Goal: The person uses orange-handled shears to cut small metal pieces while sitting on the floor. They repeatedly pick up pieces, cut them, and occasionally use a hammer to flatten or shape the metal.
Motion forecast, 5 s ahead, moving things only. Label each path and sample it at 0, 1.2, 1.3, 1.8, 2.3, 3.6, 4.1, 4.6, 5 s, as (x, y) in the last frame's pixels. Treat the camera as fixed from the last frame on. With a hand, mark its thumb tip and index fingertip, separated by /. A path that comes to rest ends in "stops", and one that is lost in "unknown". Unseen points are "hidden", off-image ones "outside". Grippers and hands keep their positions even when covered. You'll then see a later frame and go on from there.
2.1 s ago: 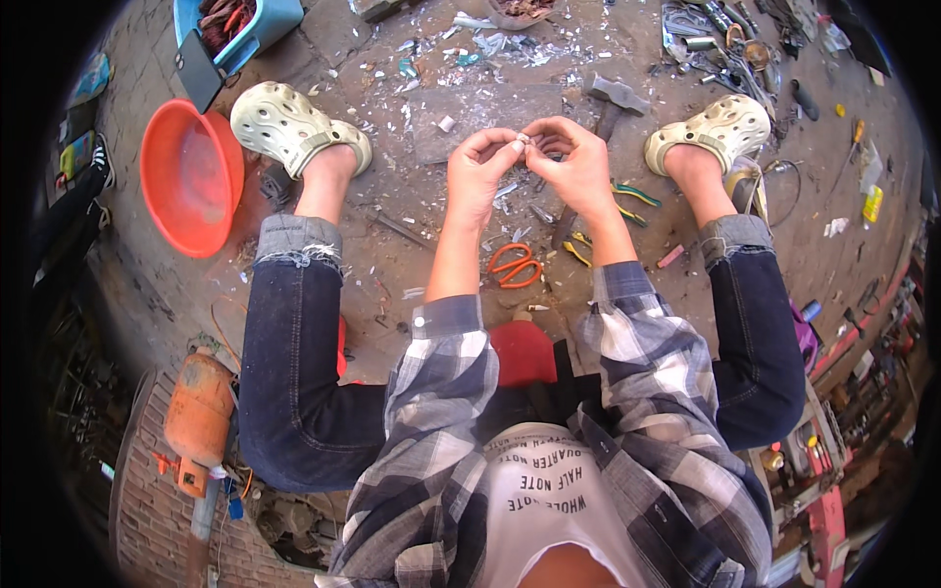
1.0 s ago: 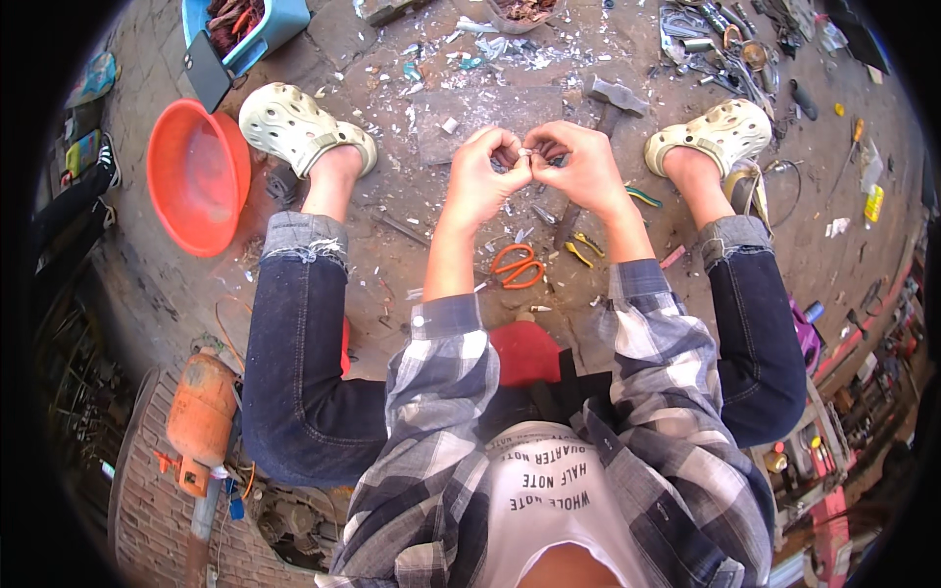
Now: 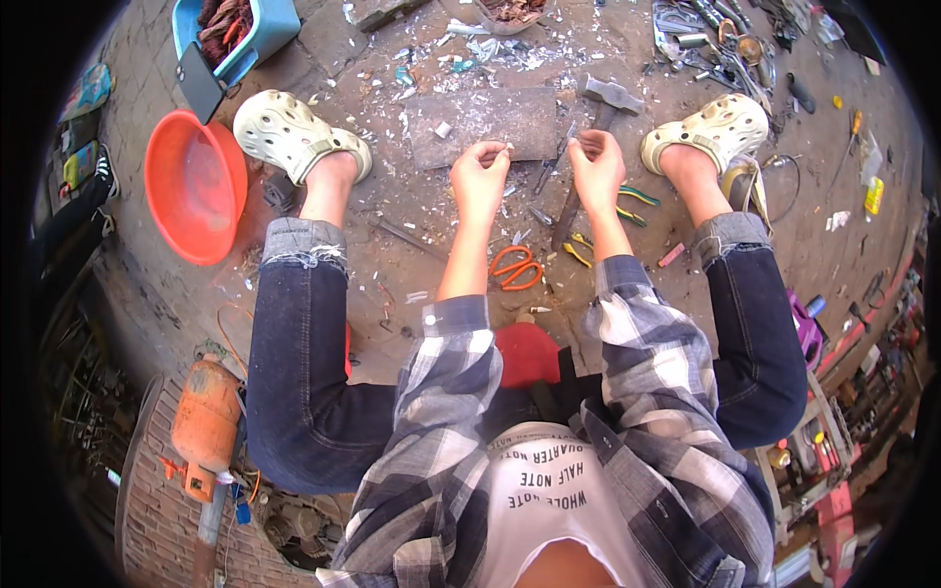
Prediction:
hammer with wooden handle: (603, 122) (568, 161) (562, 169) (541, 170) (555, 168) (528, 176) (570, 181) (588, 181) (548, 193)
left hand: (506, 153)/(503, 146) (485, 145)/(482, 149) (455, 146)/(454, 149) (439, 147)/(441, 150) (436, 145)/(438, 148) (424, 142)/(428, 142) (495, 165)/(487, 168) (518, 147)/(512, 145) (494, 150)/(491, 148)
right hand: (571, 143)/(585, 138) (584, 180)/(559, 207) (569, 196)/(550, 223) (552, 197)/(540, 225) (566, 191)/(551, 223) (532, 195)/(544, 213) (578, 208)/(561, 242) (587, 210)/(574, 243) (545, 210)/(552, 235)

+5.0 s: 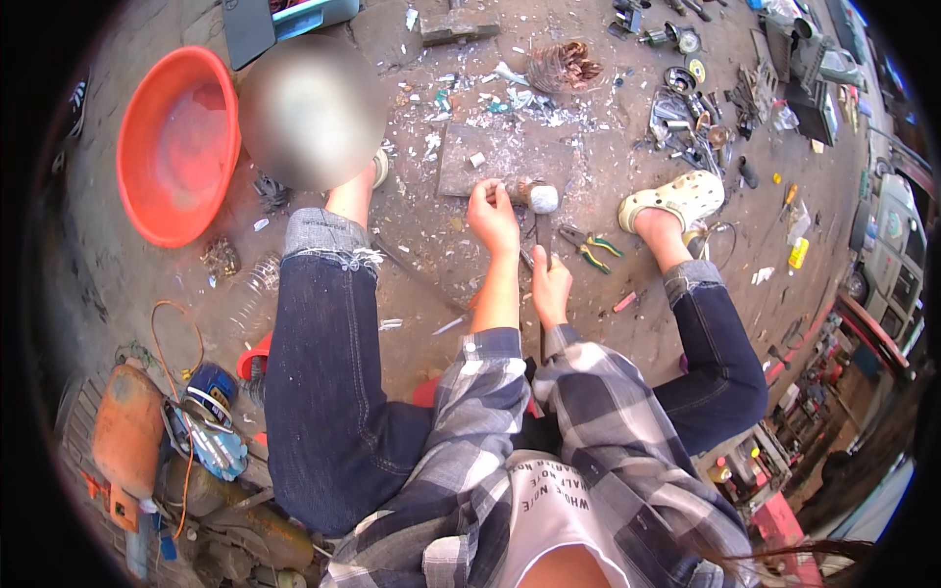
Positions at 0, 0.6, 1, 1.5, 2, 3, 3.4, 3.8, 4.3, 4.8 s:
small copper and metal piece: hidden hidden hidden (520, 190) (518, 189) (744, 395) (775, 442) (732, 313) (719, 309) (714, 263)
hammer with wooden handle: (543, 231) (546, 211) (538, 229) (547, 232) (586, 234) (555, 249) stops
left hand: (497, 184)/(495, 182) (480, 178)/(479, 176) (468, 178)/(464, 175) (465, 187)/(462, 185) (526, 197)/(512, 188) (741, 422)/(750, 400) (772, 460)/(781, 433) (739, 330)/(736, 313) (736, 324)/(732, 305) (722, 275)/(720, 253)
right hand: (539, 246)/(537, 269) (546, 228)/(545, 255) (540, 241)/(535, 263) (544, 245)/(536, 270) (578, 232)/(572, 258) outside (774, 479)/(792, 440) (754, 319)/(741, 299) (739, 310)/(728, 296) (731, 265)/(724, 249)

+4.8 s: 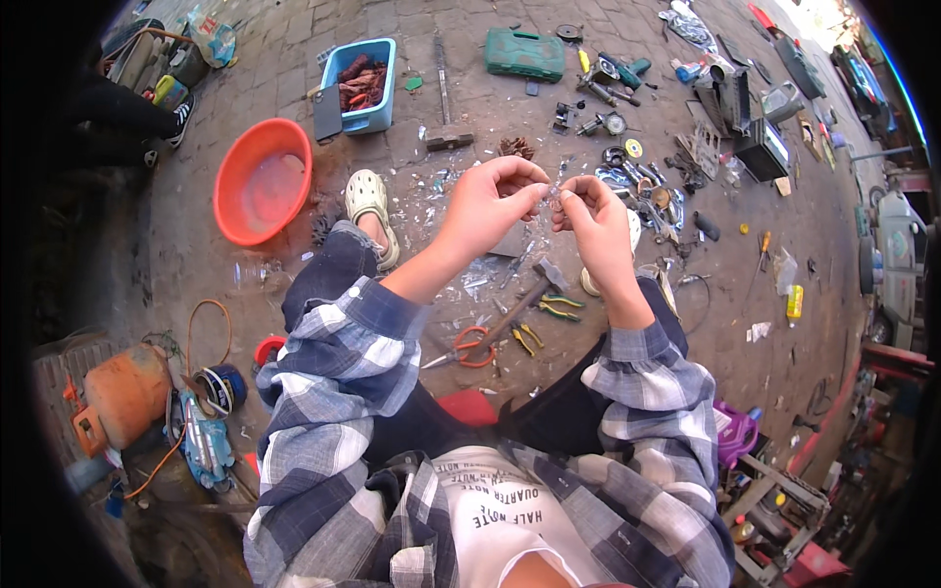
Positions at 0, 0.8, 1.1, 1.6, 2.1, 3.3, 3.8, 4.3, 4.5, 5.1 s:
small copper and metal piece: (554, 198) (551, 206) (559, 208) (562, 210) (562, 206) (562, 207) (561, 205) (561, 229) (562, 219) (565, 210)
left hand: (544, 190)/(546, 185) (541, 196)/(545, 192) (548, 201)/(551, 199) (549, 199)/(554, 198) (549, 203)/(550, 196) (549, 201)/(549, 193) (549, 203)/(548, 195) (551, 222)/(554, 220) (552, 217)/(556, 216) (562, 213)/(560, 197)
right hand: (564, 194)/(561, 191) (558, 199)/(553, 195) (565, 197)/(554, 199) (569, 199)/(559, 200) (572, 196)/(562, 197) (573, 197)/(560, 195) (569, 198)/(563, 195) (568, 218)/(555, 219) (567, 216)/(569, 211) (574, 206)/(569, 204)

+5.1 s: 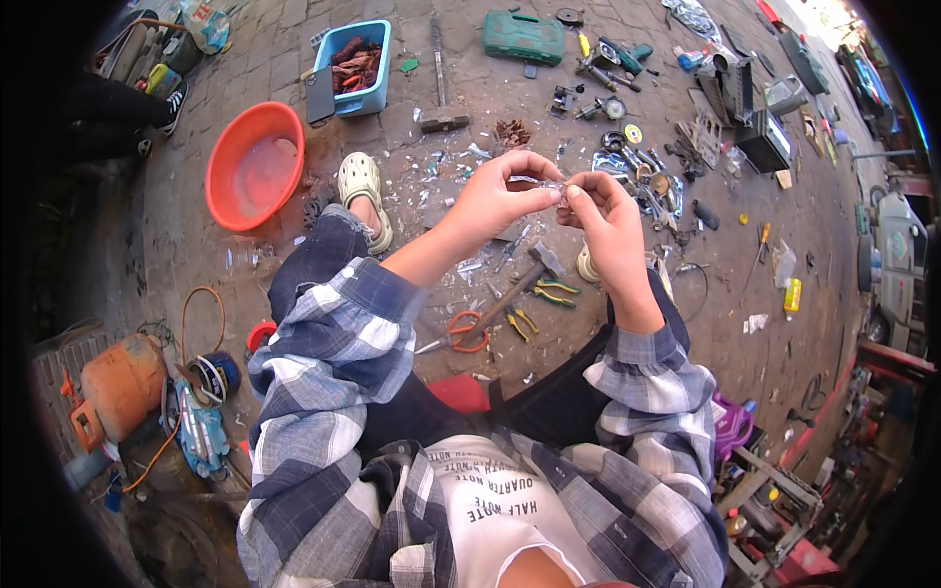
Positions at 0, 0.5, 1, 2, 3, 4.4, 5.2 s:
small copper and metal piece: (562, 194) (556, 191) (528, 165) (408, 128) (471, 119) stops
orange-handled shears: (456, 337) (456, 337) (456, 337) (463, 343) (552, 168) (521, 179) (519, 172)
left hand: (558, 197)/(557, 180) (550, 191)/(551, 182) (516, 154)/(524, 156) (404, 134)/(418, 121) (460, 124)/(458, 112) (478, 132)/(469, 117) (475, 131)/(465, 114)
right hand: (571, 190)/(567, 188) (564, 190)/(561, 184) (556, 186)/(568, 175) (468, 352)/(467, 328) (532, 194)/(563, 170) (511, 204)/(536, 181) (507, 201)/(538, 170)

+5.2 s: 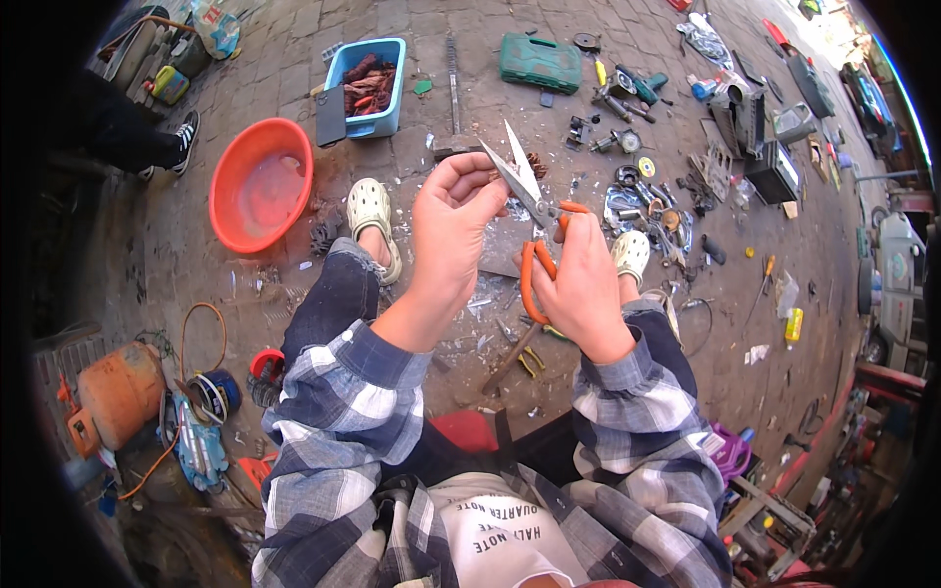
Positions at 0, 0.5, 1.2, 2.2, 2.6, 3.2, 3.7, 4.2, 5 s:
small copper and metal piece: (497, 175) (508, 177) (550, 223) (559, 233) (504, 186) (503, 189) (509, 187) (535, 202) (496, 189)
orange-handled shears: (545, 226) (555, 230) (636, 208) (643, 214) (553, 232) (548, 232) (551, 229) (601, 210) (554, 220)
left hand: (504, 182)/(493, 162) (518, 187)/(507, 166) (553, 232)/(548, 207) (554, 235)/(558, 227) (503, 190)/(493, 166) (509, 194)/(496, 166) (507, 188)/(493, 167) (529, 207)/(523, 191) (507, 196)/(494, 173)
right hand: (530, 254)/(563, 222) (531, 255)/(561, 226) (573, 232)/(596, 222) (568, 241)/(597, 226) (519, 264)/(567, 218) (516, 255)/(567, 219) (521, 251)/(570, 217) (554, 224)/(564, 218) (526, 242)/(574, 215)

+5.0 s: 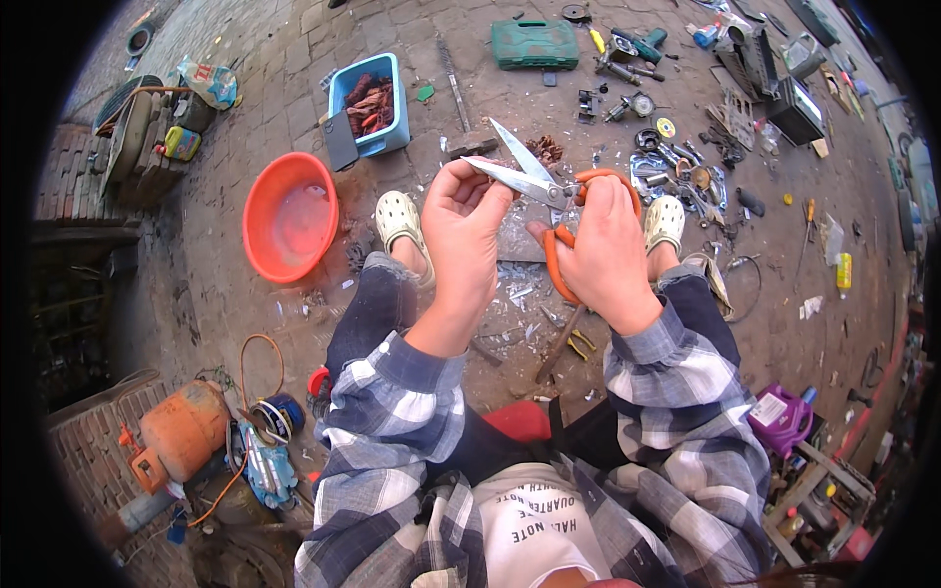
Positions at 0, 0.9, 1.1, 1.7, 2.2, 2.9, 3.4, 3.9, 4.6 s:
small copper and metal piece: (497, 179) (499, 177) (509, 174) (548, 192) (515, 174) (498, 181) (503, 176) (498, 180) (502, 171)
orange-handled shears: (565, 198) (566, 200) (573, 199) (617, 170) (592, 202) (557, 201) (557, 207) (550, 211) (550, 215)
left hand: (509, 184)/(491, 164) (508, 186)/(494, 168) (511, 183)/(500, 170) (542, 202)/(536, 187) (517, 183)/(502, 166) (505, 182)/(483, 162) stops
right hand: (541, 226)/(583, 189) (539, 219)/(578, 189) (540, 213)/(571, 198) (565, 198)/(577, 186) (543, 210)/(582, 181) (536, 226)/(574, 186) (532, 232)/(569, 196) (525, 232)/(566, 194) (524, 234)/(559, 202)

